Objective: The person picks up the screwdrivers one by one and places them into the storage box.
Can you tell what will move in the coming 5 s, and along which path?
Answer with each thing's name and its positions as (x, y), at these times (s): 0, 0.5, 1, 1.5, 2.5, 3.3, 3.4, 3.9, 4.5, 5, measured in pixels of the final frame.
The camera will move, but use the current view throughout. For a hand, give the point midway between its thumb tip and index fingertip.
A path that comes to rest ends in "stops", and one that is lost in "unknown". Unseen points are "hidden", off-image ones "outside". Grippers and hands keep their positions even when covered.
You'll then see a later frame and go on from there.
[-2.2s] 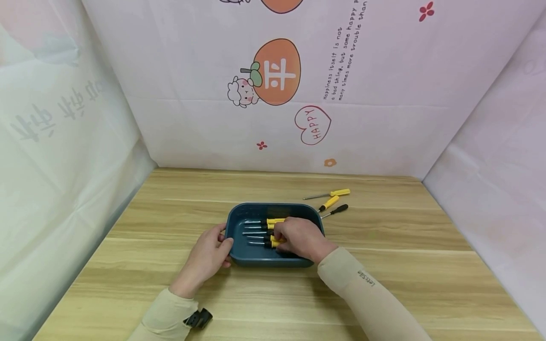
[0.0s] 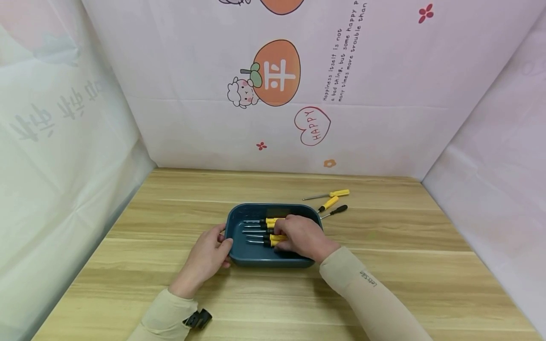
right hand: (281, 242) (280, 236) (284, 227) (294, 215) (320, 199) (331, 197) (331, 197) (331, 200) (330, 203) (330, 205)

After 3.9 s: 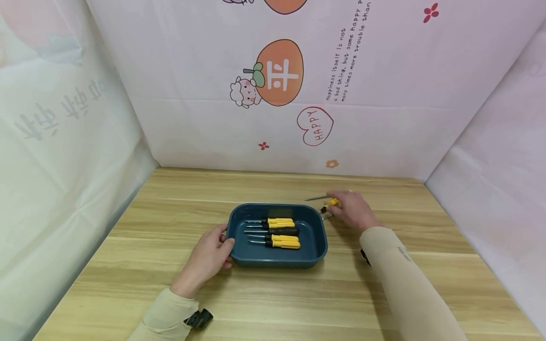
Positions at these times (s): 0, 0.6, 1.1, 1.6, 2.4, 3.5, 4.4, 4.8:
yellow and black flathead screwdriver: (328, 207) (328, 206) (328, 207) (327, 207) (326, 208) (326, 200) (324, 197) (323, 196)
black-handled screwdriver: hidden hidden hidden hidden (329, 217) (341, 224) (341, 237) (341, 237)

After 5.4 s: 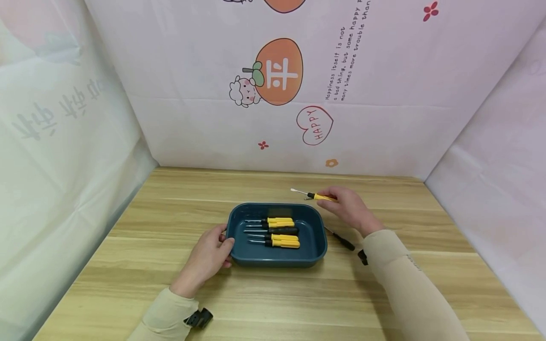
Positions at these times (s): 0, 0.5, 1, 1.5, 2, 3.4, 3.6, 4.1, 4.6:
yellow and black flathead screwdriver: (314, 196) (305, 201) (296, 206) (290, 211) (284, 218) (273, 241) (273, 243) (272, 246) (272, 247)
right hand: (323, 200) (314, 204) (305, 208) (300, 214) (294, 222) (282, 244) (282, 246) (283, 249) (283, 250)

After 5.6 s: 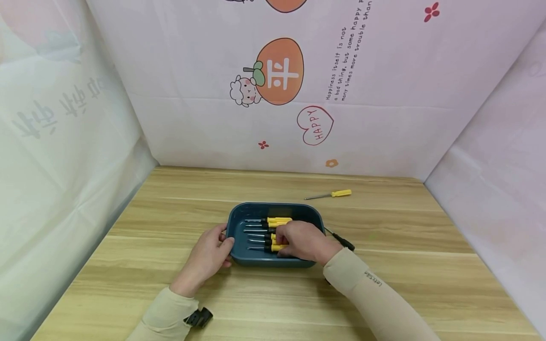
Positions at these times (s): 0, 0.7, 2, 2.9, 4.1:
right hand: (284, 251) (285, 251) (284, 249) (284, 238) (296, 211)

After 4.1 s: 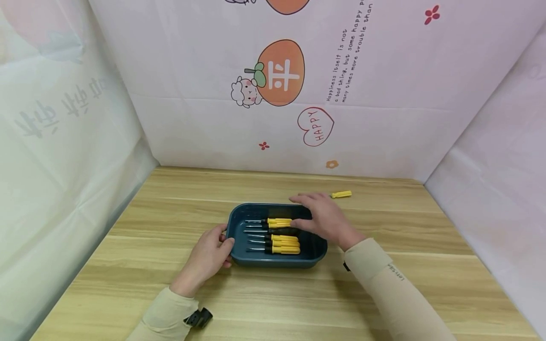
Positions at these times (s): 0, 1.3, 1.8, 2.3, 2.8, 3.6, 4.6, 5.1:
right hand: (296, 212) (323, 196) (332, 192) (337, 191) (340, 191) (343, 194) (341, 199) (341, 202)

